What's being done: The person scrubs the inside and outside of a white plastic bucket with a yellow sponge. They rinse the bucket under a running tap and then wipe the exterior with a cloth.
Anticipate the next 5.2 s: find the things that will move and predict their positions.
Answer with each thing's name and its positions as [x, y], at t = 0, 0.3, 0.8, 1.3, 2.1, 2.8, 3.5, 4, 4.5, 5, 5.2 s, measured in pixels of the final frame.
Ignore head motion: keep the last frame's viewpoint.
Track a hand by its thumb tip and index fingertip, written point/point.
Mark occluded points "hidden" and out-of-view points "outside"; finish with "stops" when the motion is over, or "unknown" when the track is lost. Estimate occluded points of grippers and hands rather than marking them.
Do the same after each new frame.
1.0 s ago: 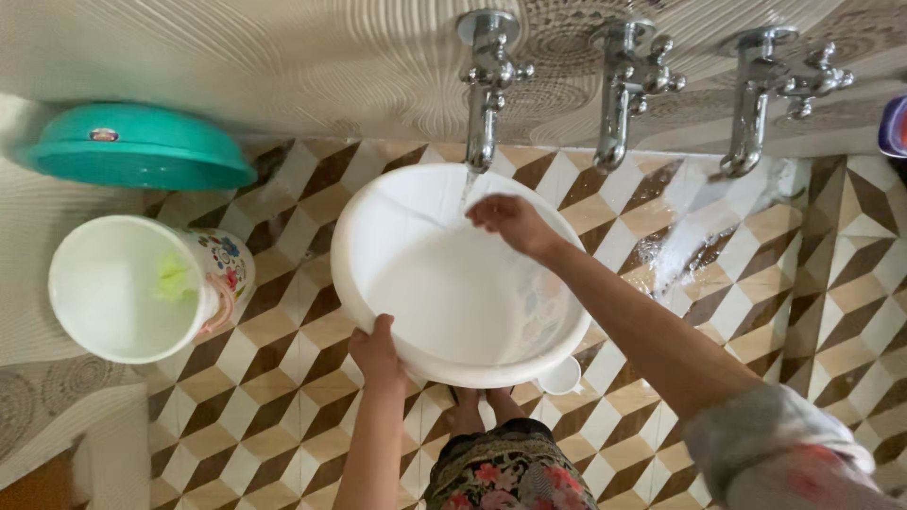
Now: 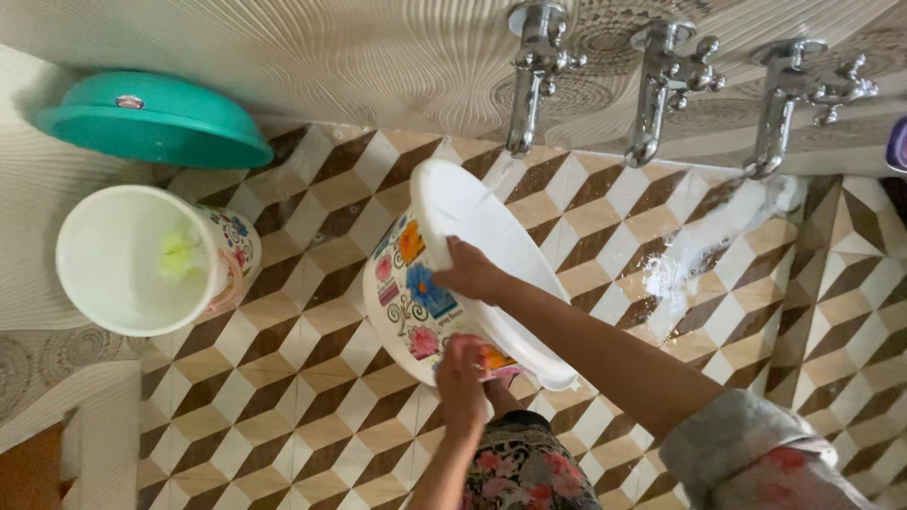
wide white plastic tub with floral print: [461, 280] [477, 282] [517, 273] [455, 296] [464, 310] [531, 239] [472, 229] [470, 247] [495, 253] [503, 252] [494, 230]
left hand: [470, 343]/[482, 345] [353, 264]/[370, 270] [448, 292]/[442, 277] [339, 347]/[330, 334] [362, 342]/[340, 329] [504, 164]/[491, 162] [487, 257]/[478, 242] [464, 195]/[449, 183] [483, 202]/[501, 203] [509, 184]/[505, 182] [500, 250]/[490, 233]
right hand: [430, 278]/[443, 244] [517, 375]/[491, 346] [639, 315]/[657, 306] [573, 323]/[581, 279] [582, 370]/[591, 335] [524, 328]/[539, 320] [461, 174]/[461, 169] [525, 299]/[522, 290] [513, 224]/[514, 216] [516, 351]/[506, 335] [530, 231]/[516, 233]

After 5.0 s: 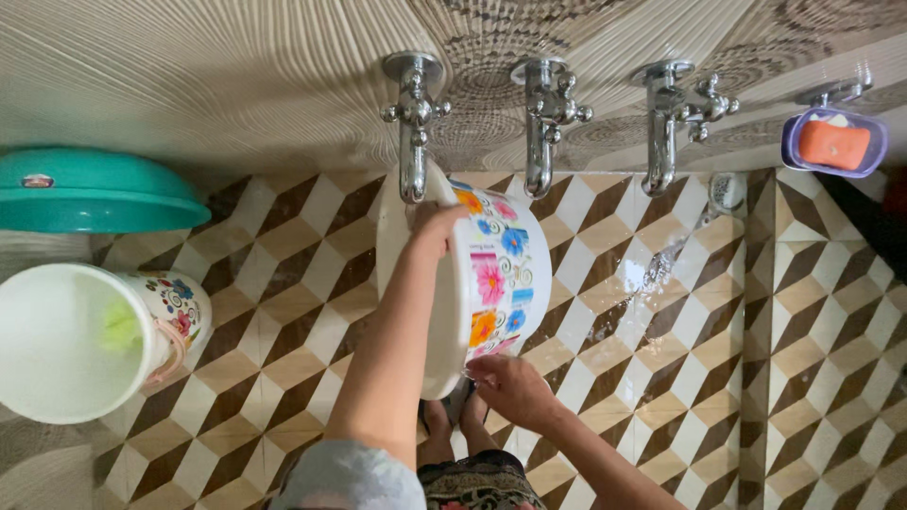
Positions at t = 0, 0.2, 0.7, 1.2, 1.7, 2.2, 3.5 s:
wide white plastic tub with floral print: [465, 279] [452, 258] [412, 301] [386, 278] [425, 272] [454, 294] [391, 287]
left hand: [468, 208]/[465, 206] [463, 276]/[452, 260] [433, 320]/[428, 307] [376, 340]/[374, 337] [417, 249]/[432, 242] [437, 172]/[449, 168] [379, 267]/[390, 263]
right hand: [479, 382]/[469, 366] [481, 261]/[469, 262] [442, 184]/[437, 185] [424, 193]/[410, 192] [446, 292]/[464, 284] [573, 291]/[558, 288] [451, 318]/[458, 305]

